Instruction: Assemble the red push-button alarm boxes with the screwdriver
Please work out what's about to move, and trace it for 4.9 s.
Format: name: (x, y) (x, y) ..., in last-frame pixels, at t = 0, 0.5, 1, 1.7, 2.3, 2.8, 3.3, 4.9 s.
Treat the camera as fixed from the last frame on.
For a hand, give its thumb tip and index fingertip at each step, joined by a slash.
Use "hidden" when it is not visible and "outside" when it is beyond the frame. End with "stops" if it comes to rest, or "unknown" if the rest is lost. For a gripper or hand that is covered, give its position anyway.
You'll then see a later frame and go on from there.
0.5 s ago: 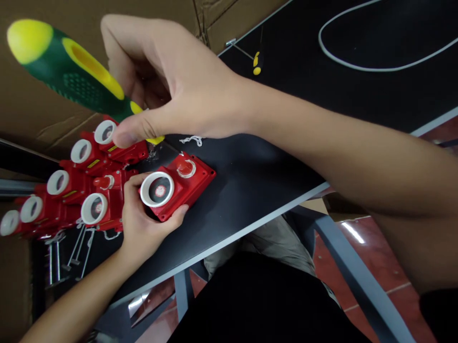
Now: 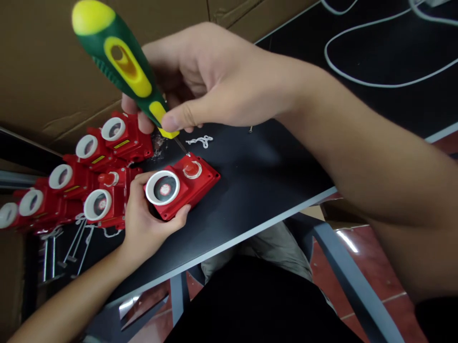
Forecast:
green and yellow screwdriver: (132, 78) (151, 76) (142, 81) (153, 83) (155, 92) (134, 97) (135, 96) hidden
red alarm box cover with white ring: (181, 185) (182, 183) (186, 182) (187, 183) (187, 182) (187, 182) (189, 182) (172, 171)
black insert with round red label: (165, 189) (166, 186) (172, 185) (174, 186) (176, 185) stops
small silver screw: (189, 155) (181, 156) (166, 164) (169, 163) (164, 164) (162, 164) (167, 163) hidden
left hand: (184, 203)/(160, 178) (182, 201)/(163, 176) (188, 203)/(164, 174) (191, 203)/(167, 177) (190, 203)/(168, 177) (192, 204)/(166, 175) (192, 203)/(170, 176) (169, 197)/(170, 166)
right hand: (174, 135)/(129, 115) (132, 151)/(146, 96) (132, 149)/(156, 81) (156, 164)/(159, 124) (173, 171)/(159, 134) (147, 170)/(158, 132) (159, 168)/(158, 141) unknown

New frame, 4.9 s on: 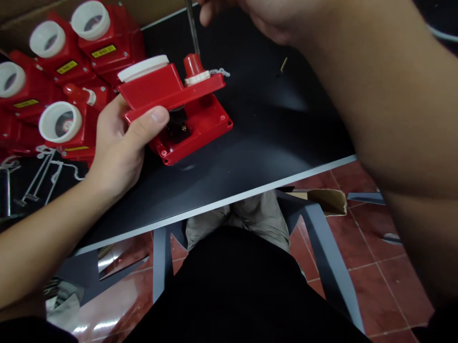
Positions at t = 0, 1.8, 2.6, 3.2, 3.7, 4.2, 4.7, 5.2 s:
green and yellow screwdriver: hidden outside outside outside (244, 36) (197, 121) (193, 127) (195, 145)
red alarm box cover with white ring: (170, 90) (155, 82) (132, 68) (131, 70) (86, 41) (74, 41) (74, 43) (87, 50)
black insert with round red label: (177, 124) (177, 124) (177, 124) (177, 124) (177, 124) (174, 124) (164, 127) (162, 130)
left hand: (164, 115)/(166, 93) (144, 102)/(147, 102) (107, 85)/(136, 98) (112, 87)/(142, 93) (48, 56)/(120, 78) (27, 44)/(114, 84) (27, 40)/(119, 89) (41, 47)/(120, 92)

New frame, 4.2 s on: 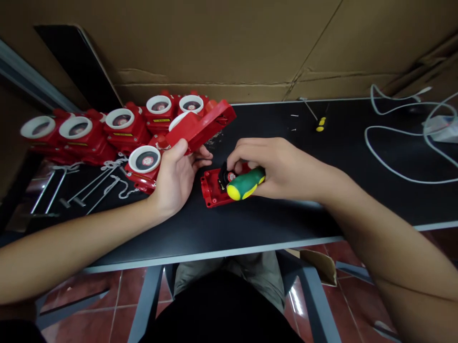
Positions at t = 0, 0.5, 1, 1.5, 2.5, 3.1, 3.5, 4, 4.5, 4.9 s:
green and yellow screwdriver: (250, 182) (249, 186) (245, 198) (263, 159) (254, 149) (251, 155) (324, 99) (277, 168) (266, 177) (256, 179)
red alarm box cover with white ring: (200, 125) (201, 127) (203, 129) (203, 131) (197, 128) (197, 129) (224, 159) (235, 174) (232, 177) (232, 179)
left hand: (181, 125)/(203, 145) (188, 127)/(204, 148) (185, 126)/(203, 149) (183, 130)/(204, 152) (177, 131)/(202, 153) (174, 132)/(201, 148) (220, 191)/(205, 148) (237, 202)/(218, 165) (230, 202)/(217, 171) (225, 202)/(219, 173)
right hand: (237, 187)/(231, 177) (231, 191)/(225, 182) (237, 183)/(219, 179) (255, 164)/(238, 154) (225, 180)/(230, 165) (225, 173)/(231, 166) (267, 117)/(264, 128) (248, 197)/(229, 161) (238, 199)/(227, 170) (238, 196)/(229, 172)

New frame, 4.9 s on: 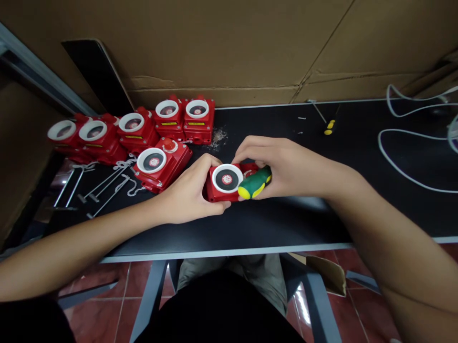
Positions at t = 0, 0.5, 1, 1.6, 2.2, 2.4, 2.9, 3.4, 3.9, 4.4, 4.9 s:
green and yellow screwdriver: (258, 182) (270, 174) (269, 177) (271, 178) (270, 180) stops
left hand: (227, 203)/(222, 174) (230, 202)/(220, 172) (233, 200)/(228, 170) (232, 196)/(227, 179) (230, 193)/(227, 179) (231, 193)/(229, 175) (230, 195)/(229, 168) (231, 195)/(231, 179) (231, 195)/(230, 180) (232, 196)/(230, 178) (232, 196)/(231, 176)
right hand: (240, 197)/(232, 174) (256, 201)/(242, 170) (257, 201)/(247, 175) (259, 198)/(250, 177) (258, 196)/(257, 181) (260, 195)/(258, 181) (261, 198)/(261, 184) (264, 193)/(264, 180) (264, 195)/(264, 182) (265, 195)/(262, 184) (264, 195)/(261, 184)

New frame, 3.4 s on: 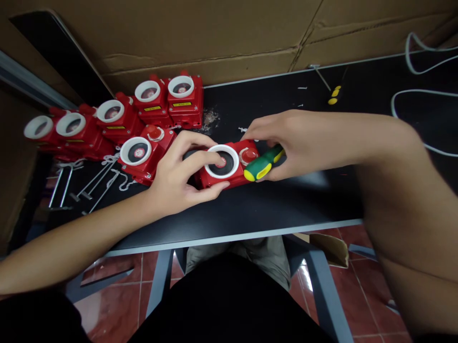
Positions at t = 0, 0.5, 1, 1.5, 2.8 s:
red alarm box cover with white ring: (230, 164) (230, 164) (230, 164) (230, 164) (218, 162)
red alarm box base: (232, 180) (232, 180) (232, 180) (232, 180) (220, 177)
black insert with round red label: (221, 163) (220, 163) (221, 163) (221, 163) (203, 158)
left hand: (225, 181)/(223, 165) (225, 181)/(222, 166) (225, 182)/(222, 164) (226, 182)/(223, 161) (211, 176)/(212, 145)

